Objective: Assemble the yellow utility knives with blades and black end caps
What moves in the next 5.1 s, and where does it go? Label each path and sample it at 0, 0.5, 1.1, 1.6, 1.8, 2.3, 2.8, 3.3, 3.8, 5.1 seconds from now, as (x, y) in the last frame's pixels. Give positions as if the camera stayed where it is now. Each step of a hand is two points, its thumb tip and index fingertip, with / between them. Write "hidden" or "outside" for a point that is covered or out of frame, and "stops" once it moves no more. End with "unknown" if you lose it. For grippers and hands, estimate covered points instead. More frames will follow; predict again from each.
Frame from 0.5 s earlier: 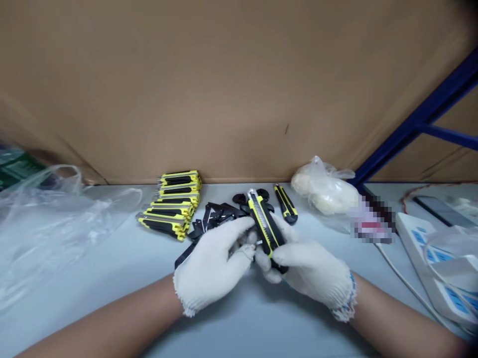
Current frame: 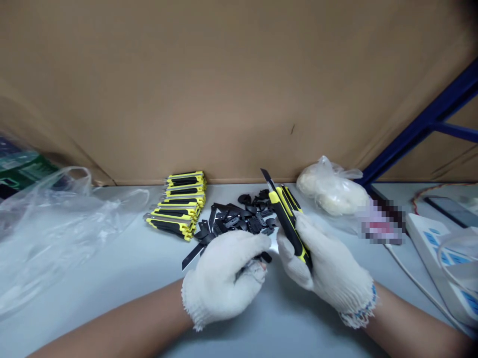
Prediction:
yellow and black utility knife: (289, 226) (293, 224) (283, 234) (277, 255) (283, 260) (294, 293) (292, 297) (298, 314) (298, 307) (276, 272)
left hand: (259, 264)/(274, 250) (261, 273)/(277, 267) (260, 242)/(258, 213) (260, 230)/(266, 224) (262, 233)/(267, 231) (287, 260)/(285, 239) (273, 244)/(285, 234) (269, 257)/(281, 248) (271, 273)/(280, 253) (251, 240)/(256, 223)
right hand: (293, 217)/(286, 232) (292, 213)/(290, 223) (279, 221)/(281, 233) (264, 243)/(260, 249) (265, 238)/(264, 250) (267, 227)/(249, 266) (265, 240)/(259, 265) (264, 259)/(253, 301) (267, 279)/(252, 275) (274, 287)/(255, 268)

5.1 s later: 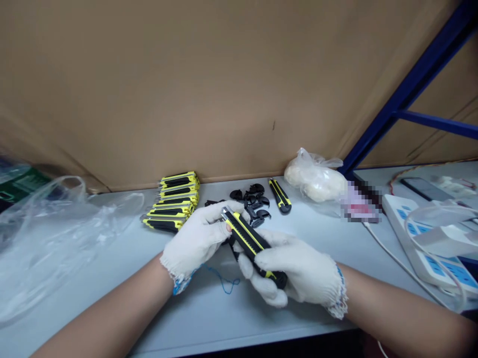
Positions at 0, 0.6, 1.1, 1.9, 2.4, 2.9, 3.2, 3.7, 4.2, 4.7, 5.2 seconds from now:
yellow and black utility knife: (254, 247) (296, 180) (288, 192) (263, 202) stops
yellow and black utility knife body: (162, 224) (162, 224) (187, 228) (227, 234) (226, 235) (161, 218) (164, 219) (165, 227) (135, 236) hidden hidden
yellow and black utility knife: (178, 180) (178, 180) (178, 180) (178, 180) (178, 180) (178, 180) (176, 182) (178, 180) (190, 207) (158, 200) (162, 208)
dark snap-off blade: hidden (237, 253) (237, 253) (237, 253) (237, 253) (237, 253) (237, 253) (237, 253) (239, 257) (241, 260) (251, 299)
black plastic end cap: hidden hidden hidden hidden hidden hidden hidden hidden hidden (247, 254) (256, 272)
left hand: (236, 225)/(243, 212) (177, 203)/(180, 200) unknown
right hand: (257, 262)/(243, 250) (304, 193)/(292, 181) (287, 196)/(282, 186) (234, 259)/(224, 217) (244, 239)/(233, 220) (203, 199)/(197, 195) (191, 183)/(189, 180) (192, 184)/(194, 179) (216, 237)/(215, 232) (249, 280)/(243, 260) (271, 337)/(267, 342)

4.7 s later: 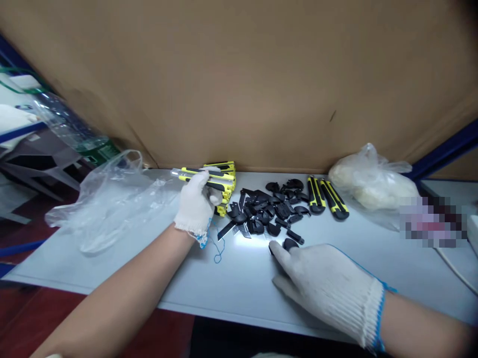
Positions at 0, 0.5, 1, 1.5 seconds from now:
yellow and black utility knife: (205, 179) (209, 187) (212, 187) (225, 193)
dark snap-off blade: (273, 250) (282, 288) (280, 281) (314, 287)
black plastic end cap: (291, 245) (301, 263) stops
left hand: (209, 171)/(215, 172) (216, 177)/(225, 177) (221, 179)/(229, 179) (229, 185)/(238, 186)
right hand: (282, 270)/(275, 250) (301, 328)/(299, 331) (294, 325)/(281, 295) (351, 311)/(326, 305)

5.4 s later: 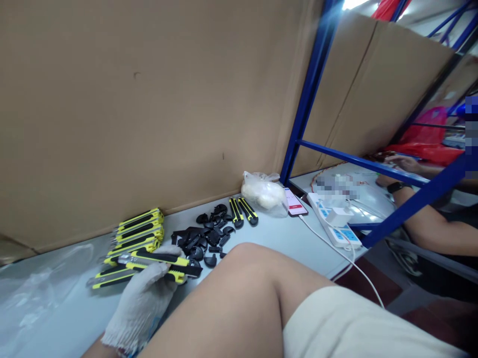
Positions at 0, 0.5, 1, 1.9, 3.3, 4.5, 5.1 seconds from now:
yellow and black utility knife: hidden hidden (149, 262) (157, 264) (174, 266) (156, 269) (160, 266)
black plastic end cap: (233, 277) (233, 277) (233, 277) (233, 277) (233, 277) (240, 267) (223, 261)

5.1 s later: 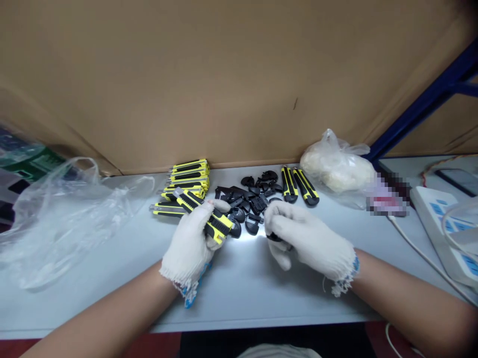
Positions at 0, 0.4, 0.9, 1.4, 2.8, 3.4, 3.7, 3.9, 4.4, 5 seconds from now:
yellow and black utility knife: (205, 215) (210, 217) (210, 217) (209, 216) (209, 213) (210, 215) (209, 216) (209, 216) (208, 216) (203, 229)
black plastic end cap: (275, 235) (256, 227) (255, 227) (257, 231) (260, 215) (255, 223) (255, 221) (255, 220) (255, 221) (257, 237)
left hand: (215, 201)/(224, 209) (223, 204)/(234, 210) (224, 204)/(235, 211) (225, 206)/(234, 217) (222, 201)/(231, 205) (222, 201)/(234, 208) (224, 202)/(234, 212) (225, 204)/(234, 217) (224, 205)/(233, 228) (226, 225)/(229, 233)
right hand: (264, 227)/(270, 233) (252, 231)/(246, 227) (248, 234)/(244, 227) (251, 238)/(250, 234) (261, 215)/(252, 203) (250, 231)/(244, 213) (250, 229)/(244, 212) (250, 229)/(244, 212) (250, 230)/(244, 213) (247, 253)/(244, 237)

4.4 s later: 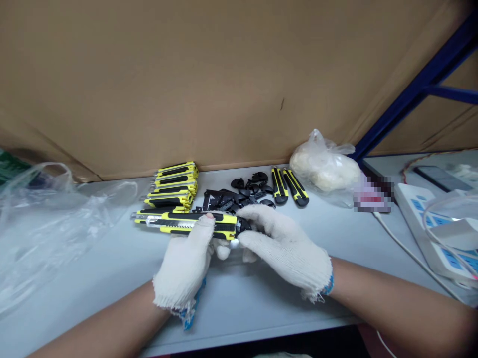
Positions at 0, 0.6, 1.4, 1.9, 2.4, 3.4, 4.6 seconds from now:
yellow and black utility knife: (194, 224) (189, 239) (203, 236) (203, 231) (225, 237) (251, 221) (258, 221)
black plastic end cap: (244, 227) (244, 245) (254, 242) (241, 245) (257, 262) (273, 257) (274, 254)
left hand: (212, 211)/(222, 235) (214, 232)/(218, 241) (215, 224)/(220, 218) (196, 207)/(202, 215) (223, 218)/(231, 222) (237, 238)/(245, 227) (229, 241)/(242, 237)
right hand: (239, 237)/(233, 218) (235, 264)/(232, 245) (236, 263)/(231, 238) (240, 264)/(230, 247) (242, 265)/(226, 242) (247, 220)/(248, 230) (251, 222)/(249, 221)

